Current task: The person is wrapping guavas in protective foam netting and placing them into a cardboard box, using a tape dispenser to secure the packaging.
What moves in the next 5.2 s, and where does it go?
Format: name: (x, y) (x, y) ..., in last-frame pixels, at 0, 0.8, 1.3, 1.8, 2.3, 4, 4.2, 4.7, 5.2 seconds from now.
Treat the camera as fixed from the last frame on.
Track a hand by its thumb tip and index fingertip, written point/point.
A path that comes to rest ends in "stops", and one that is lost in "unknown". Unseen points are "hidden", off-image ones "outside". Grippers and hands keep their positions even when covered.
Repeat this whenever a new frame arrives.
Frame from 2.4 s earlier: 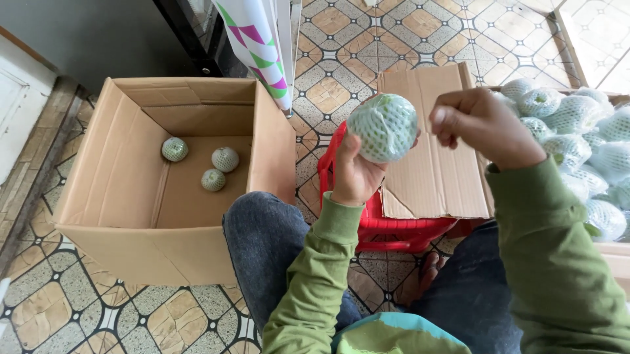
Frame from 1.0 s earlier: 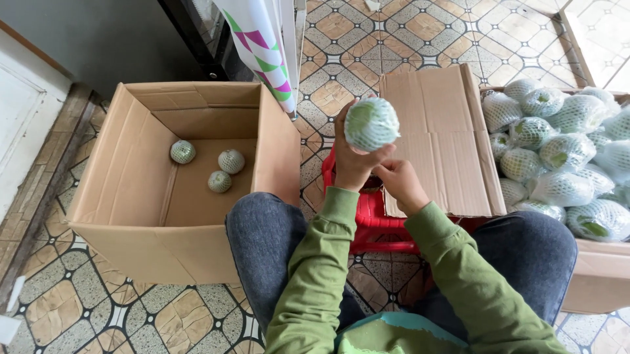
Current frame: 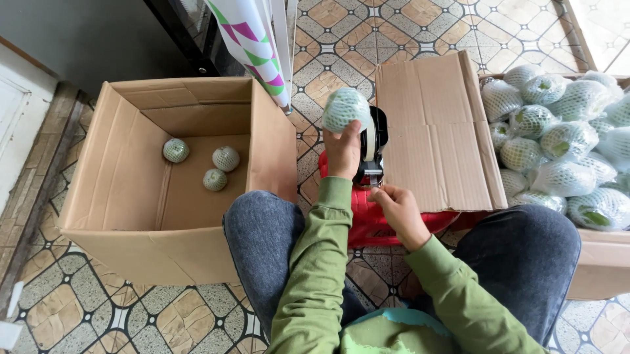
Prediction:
guava in white foam net: (346, 112) (385, 125) (381, 128) (392, 141) (392, 133) (168, 122) (185, 144) (201, 179) (195, 211)
left hand: (361, 118)/(337, 100) (397, 155)/(388, 108) (364, 159)/(383, 99) (360, 166)/(402, 117) (357, 150)/(392, 106) (165, 104)/(173, 117) (186, 133)/(182, 144) (202, 163)/(204, 189) (193, 140)/(195, 146)
right hand: (369, 189)/(364, 198) (416, 160)/(430, 157) (394, 153)/(422, 150) (414, 172)/(455, 140) (437, 130)/(436, 106) unknown

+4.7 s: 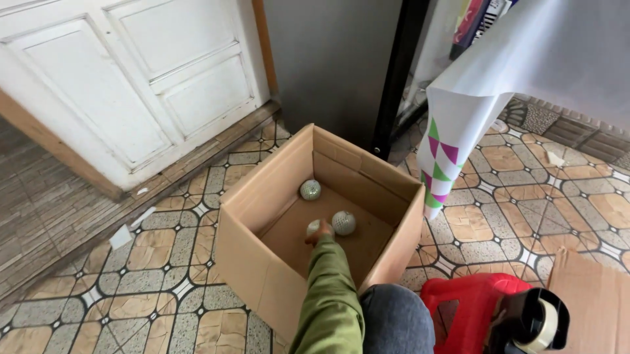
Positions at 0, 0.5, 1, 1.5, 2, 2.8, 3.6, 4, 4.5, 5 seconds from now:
guava in white foam net: (316, 230) (435, 300) stops
left hand: (324, 217)/(309, 237) (333, 198)/(330, 202) (399, 291)/(397, 290) (410, 303)/(411, 295) unknown

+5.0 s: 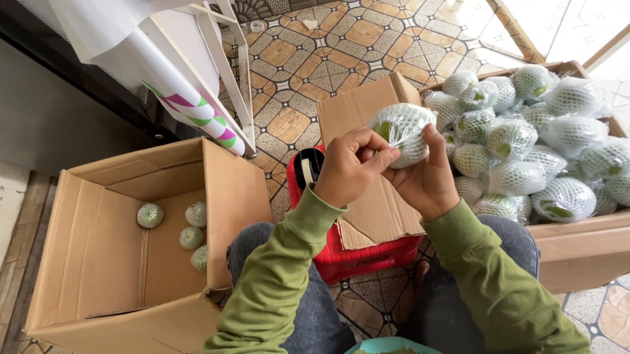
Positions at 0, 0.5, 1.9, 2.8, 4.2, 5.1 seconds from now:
left hand: (395, 151)/(392, 153) (380, 131)/(363, 134) (379, 138)/(361, 118) (379, 132)/(387, 120) (388, 149)/(389, 148) (383, 150)/(397, 124)

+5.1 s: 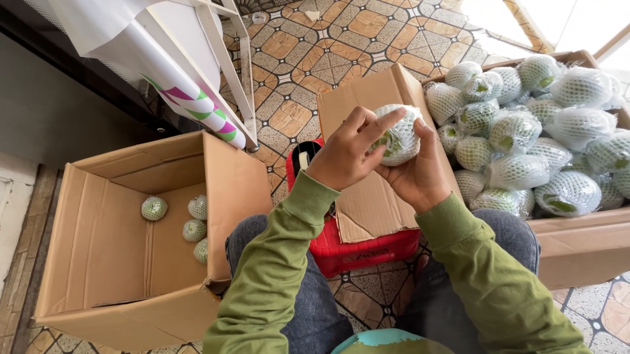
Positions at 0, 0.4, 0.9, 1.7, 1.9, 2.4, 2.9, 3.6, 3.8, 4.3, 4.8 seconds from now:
guava in white foam net: (395, 135) (396, 133) (401, 131) (397, 147) (391, 169) (388, 170) (378, 154) (372, 177) (370, 166) (381, 188) (372, 193)
left hand: (384, 142)/(398, 116) (380, 142)/(387, 134) (381, 134)/(379, 139) (361, 122)/(373, 118) (357, 132)/(369, 131) (353, 133)/(362, 135) (344, 124)/(350, 126) (358, 147)/(364, 147) (354, 144)/(366, 145) (359, 156)/(370, 154) (354, 157)/(363, 157)
right hand: (421, 116)/(386, 122) (424, 116)/(387, 122) (430, 119)/(392, 122) (464, 128)/(386, 115) (424, 167)/(376, 138) (445, 138)/(372, 133) (375, 195)/(418, 124) (424, 140)/(390, 134) (416, 146)/(356, 161) (424, 152)/(383, 141) (420, 158)/(386, 146)

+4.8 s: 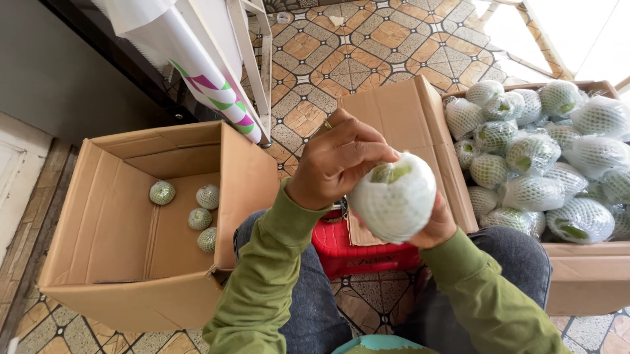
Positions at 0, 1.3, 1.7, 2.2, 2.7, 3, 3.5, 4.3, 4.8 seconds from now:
guava in white foam net: (394, 196) (404, 167) (425, 161) (404, 162) (317, 140) (315, 132) (309, 129) (314, 133) (340, 137)
left hand: (384, 157)/(393, 158) (391, 147)/(395, 145) (398, 167)/(402, 158) (379, 162)/(402, 141) (321, 160)/(297, 135) (328, 148)/(288, 132) (323, 144)/(284, 135) (321, 149)/(290, 134) (354, 157)/(309, 131)
right hand: (444, 167)/(410, 151) (416, 204)/(431, 140) (400, 208)/(469, 152) (380, 205)/(444, 154) (337, 190)/(338, 194) (329, 189)/(330, 192) (329, 208)/(329, 214) (350, 220)/(348, 227) (360, 152)/(375, 162)

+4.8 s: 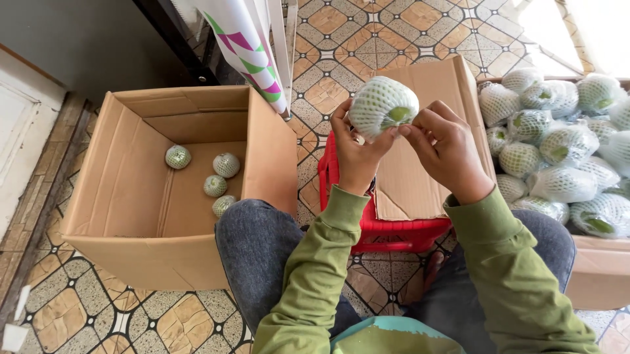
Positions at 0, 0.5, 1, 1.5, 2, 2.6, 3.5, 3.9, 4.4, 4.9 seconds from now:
guava in white foam net: (383, 108) (394, 109) (395, 114) (359, 104) (344, 110) (344, 110) (388, 115) (388, 114) (392, 117) (393, 121)
left hand: (397, 130)/(349, 101) (403, 138)/(359, 99) (403, 134)/(363, 105) (349, 122)/(331, 102) (342, 124)/(318, 113) (342, 124)/(320, 112) (392, 141)/(352, 106) (391, 138)/(355, 109) (392, 140)/(357, 110) (381, 144)/(359, 111)
right hand: (405, 124)/(418, 137) (407, 125)/(422, 140) (418, 141)/(439, 159) (377, 157)/(377, 166) (354, 164)/(358, 173) (364, 204)/(368, 212) (419, 133)/(427, 142) (434, 134)/(434, 149) (412, 131)/(436, 145) (429, 135)/(426, 146)

